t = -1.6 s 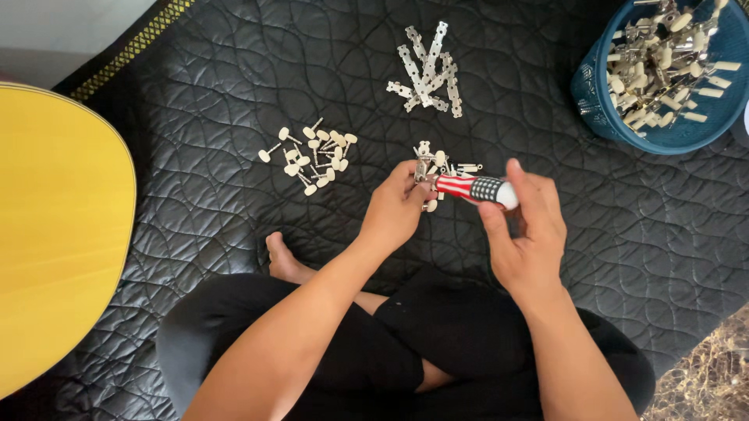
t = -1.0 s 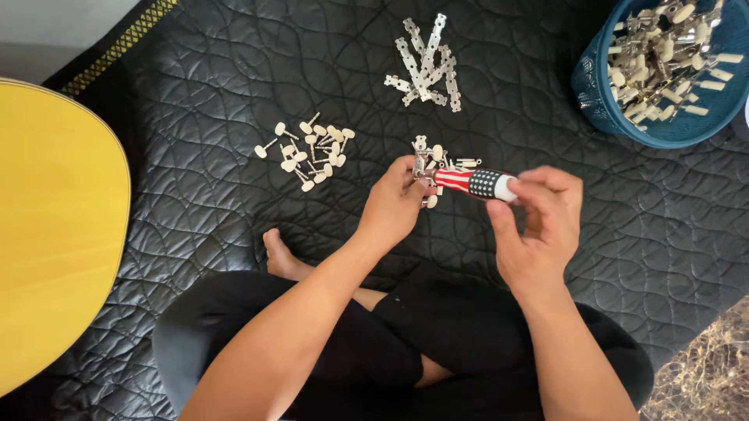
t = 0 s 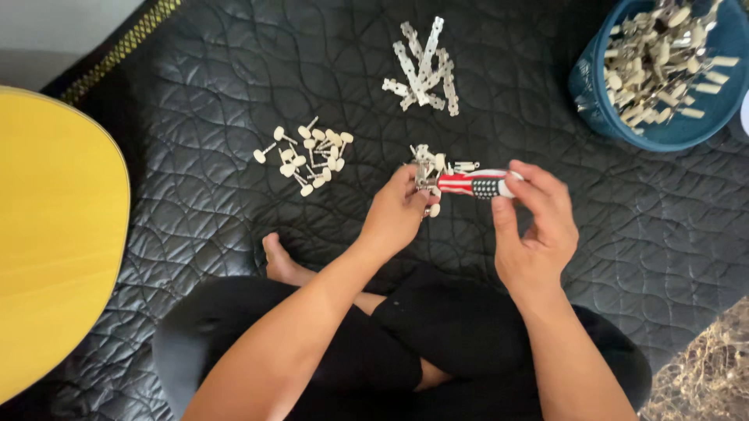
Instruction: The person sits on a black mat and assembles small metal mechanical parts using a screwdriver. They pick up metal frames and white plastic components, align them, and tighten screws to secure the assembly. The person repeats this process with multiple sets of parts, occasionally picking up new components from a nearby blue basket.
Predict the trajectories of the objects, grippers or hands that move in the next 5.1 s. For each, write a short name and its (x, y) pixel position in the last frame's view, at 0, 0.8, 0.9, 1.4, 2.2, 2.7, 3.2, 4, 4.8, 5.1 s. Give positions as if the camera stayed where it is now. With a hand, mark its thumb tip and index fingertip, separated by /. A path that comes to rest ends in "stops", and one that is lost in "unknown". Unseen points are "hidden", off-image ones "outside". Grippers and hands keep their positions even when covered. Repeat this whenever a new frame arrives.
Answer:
stars-and-stripes screwdriver: (472, 184) (480, 178) (480, 186) (477, 184) (484, 175) (493, 174) (513, 182) (492, 204) (490, 211) (503, 215)
metal tuner mounting plate: (421, 174) (422, 172) (422, 173) (422, 173) (419, 179) (414, 179) (418, 178) (439, 179) (439, 195) (437, 209)
cream-headed tuning peg: hidden hidden hidden hidden (429, 161) (426, 164) (434, 164) (458, 171) (465, 188) (479, 185)
cream-headed tuning peg: hidden hidden hidden hidden (428, 186) (424, 188) (428, 189) (445, 194) (440, 219) hidden
left hand: (423, 191)/(426, 174) (426, 190)/(430, 169) (426, 191)/(429, 169) (425, 192)/(425, 171) (423, 193)/(426, 177) (415, 194)/(419, 176) (412, 188)/(423, 170) (429, 197)/(446, 182) (444, 198)/(444, 205) (429, 217)/(426, 217)
right hand: (498, 194)/(508, 178) (509, 190)/(530, 166) (503, 193)/(527, 180) (489, 192)/(511, 167) (497, 185)/(527, 153) (507, 180)/(540, 151) (532, 181)/(565, 155) (466, 189)/(473, 169) (467, 194)/(466, 188) (477, 197)/(487, 191)

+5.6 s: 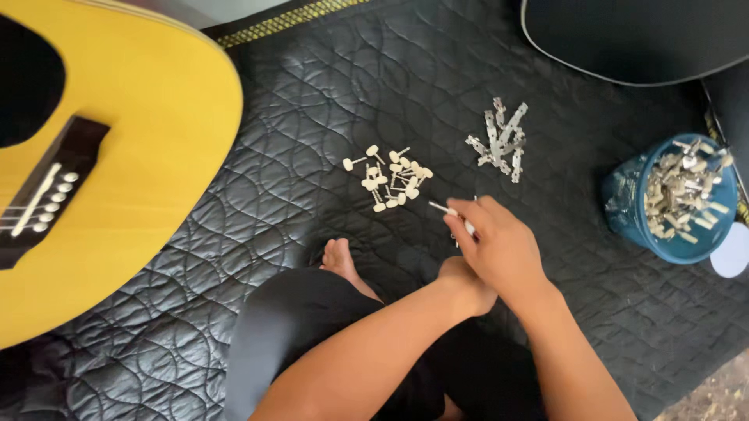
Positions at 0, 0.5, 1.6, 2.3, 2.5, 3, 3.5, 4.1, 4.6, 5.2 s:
stars-and-stripes screwdriver: (470, 229) (568, 266) (552, 270) (476, 223) (530, 246) (570, 281) (579, 273) (609, 263) (613, 261) (600, 263)
metal tuner mounting plate: (509, 250) (514, 244) (486, 248) (495, 235) (498, 232) (504, 222) (499, 210) (518, 204) (531, 205) (529, 206)
cream-headed tuning peg: hidden hidden (531, 247) (467, 216) hidden hidden hidden hidden hidden hidden
cream-headed tuning peg: hidden hidden hidden hidden hidden (497, 250) (507, 237) (523, 231) stops
left hand: (495, 277)/(486, 283) (516, 248)/(502, 250) (483, 256)/(482, 254) (485, 271)/(478, 272) (484, 265)/(485, 264) (496, 234)/(498, 229) (498, 225)/(501, 222) (514, 231)/(517, 217) (526, 240)/(529, 224) (521, 240)/(521, 222)
right hand: (450, 219)/(450, 208) (545, 244)/(551, 228) (535, 257)/(534, 256) (453, 214)/(460, 195) (513, 248)/(516, 210) (577, 264)/(578, 247) (580, 259)/(581, 248) (630, 270)/(636, 268) (637, 272)/(643, 272) (606, 276)/(623, 270)

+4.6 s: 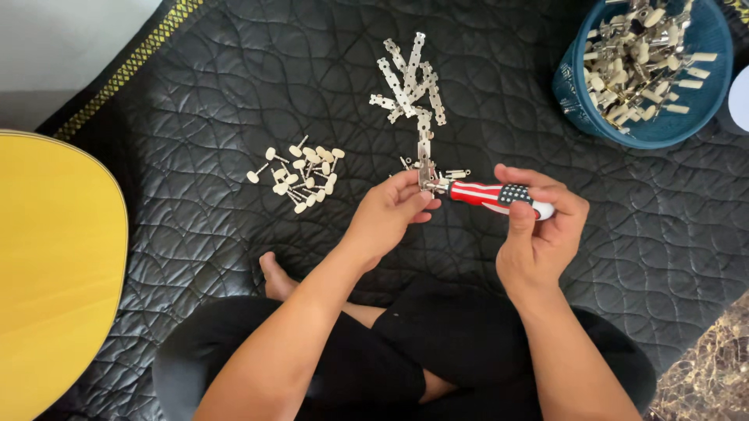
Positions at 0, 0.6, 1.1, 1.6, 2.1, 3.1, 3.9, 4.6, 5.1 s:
stars-and-stripes screwdriver: (493, 196) (479, 203) (455, 205) (443, 210) (453, 201) (447, 211) (458, 192) stops
metal tuner mounting plate: (425, 153) (425, 155) (409, 154) (402, 155) (403, 153) (407, 158) (410, 159) (417, 167) (413, 166)
cream-headed tuning peg: (439, 185) (435, 185) (418, 181) hidden hidden hidden hidden hidden hidden
left hand: (429, 195)/(434, 174) (425, 197)/(426, 175) (414, 191)/(411, 171) (405, 194)/(404, 176) (403, 189)/(403, 173) (407, 194)/(405, 178) (418, 195)/(412, 180) (424, 205)/(421, 191) (423, 204)/(419, 189)
right hand: (518, 202)/(533, 196) (487, 218)/(510, 202) (459, 219)/(475, 200) (447, 228)/(452, 215) (460, 216)/(470, 187) (443, 220)/(447, 202) (463, 209)/(481, 187) (482, 203)/(497, 180) (484, 197)/(509, 176)

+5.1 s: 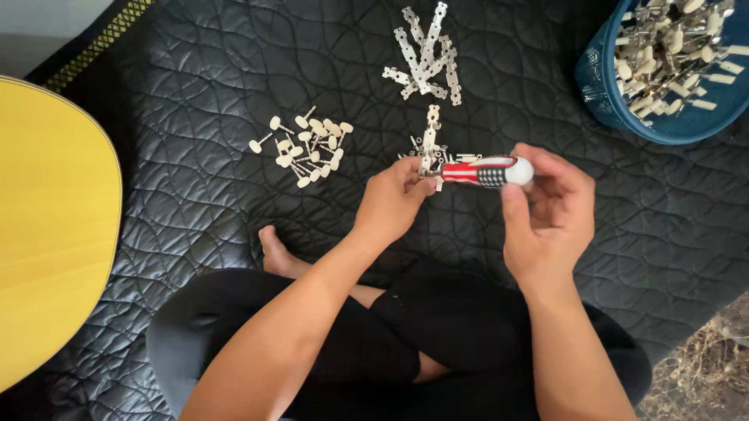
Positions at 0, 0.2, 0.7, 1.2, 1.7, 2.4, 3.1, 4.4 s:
right hand: (507, 182)/(536, 161) (511, 182)/(524, 166) (511, 184)/(523, 164) (500, 187)/(523, 170) (508, 186)/(522, 170) (501, 184)/(535, 169) (514, 183)/(529, 169) (505, 182)/(533, 175)

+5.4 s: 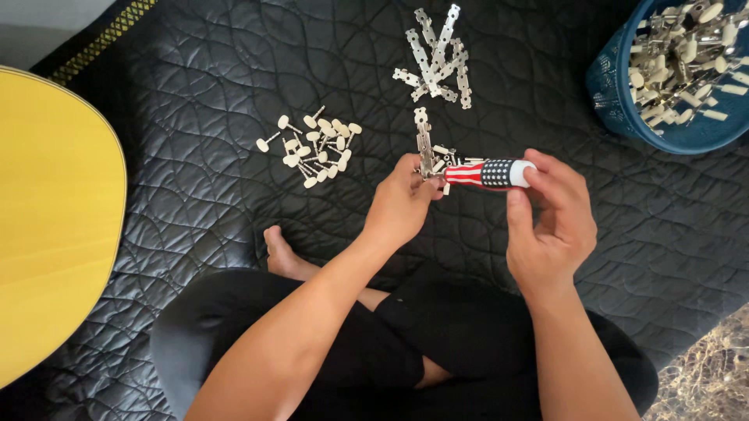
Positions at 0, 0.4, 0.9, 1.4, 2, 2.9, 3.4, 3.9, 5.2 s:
stars-and-stripes screwdriver: (482, 173) (482, 175) (483, 176) (485, 173) (473, 173) (497, 177) (491, 172) (485, 171) (494, 173)
right hand: (513, 189)/(528, 169) (506, 193)/(540, 167) (502, 195)/(532, 185) (516, 192)/(534, 171) (501, 191)/(521, 173) (511, 187)/(564, 173) (509, 188)/(542, 169) (510, 189)/(538, 162) (516, 185)/(532, 160)

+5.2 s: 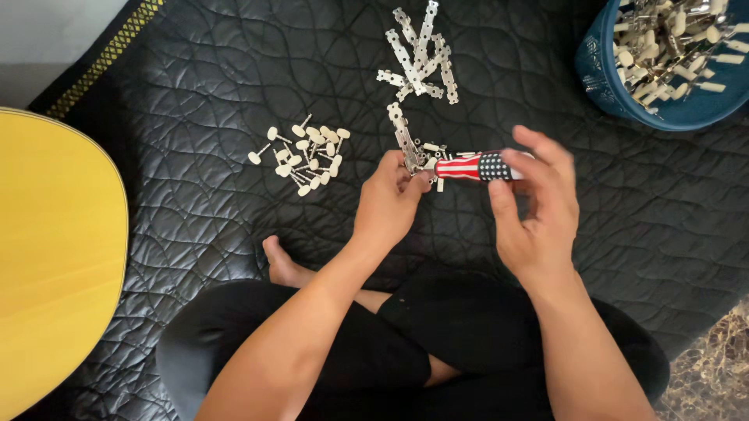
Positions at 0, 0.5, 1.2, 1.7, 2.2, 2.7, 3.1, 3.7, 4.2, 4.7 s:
stars-and-stripes screwdriver: (474, 167) (468, 167) (476, 176) (483, 173) (511, 166) (485, 192) (479, 198) (493, 191) (483, 197) (373, 185)
metal tuner mounting plate: (405, 139) (404, 138) (410, 141) (410, 140) (406, 144) (422, 143) (432, 148) (413, 160) (421, 86) (391, 87)
cream-headed tuning peg: hidden hidden hidden hidden hidden (440, 179) (446, 184) (461, 171) (451, 178) (340, 177)
left hand: (428, 176)/(421, 167) (423, 176)/(418, 167) (426, 178)/(420, 163) (424, 177)/(423, 165) (415, 175)/(419, 168) (422, 168)/(435, 172) (429, 170)/(442, 173) (422, 184)/(418, 183) (419, 168)/(390, 138) (422, 250)/(424, 234)
right hand: (497, 177)/(511, 151) (488, 183)/(512, 148) (473, 184)/(508, 141) (484, 181)/(513, 142) (498, 171)/(573, 129) (452, 182)/(457, 170) (451, 187)/(452, 179) (467, 175)/(471, 170) (457, 182)/(460, 177) (350, 183)/(348, 172)

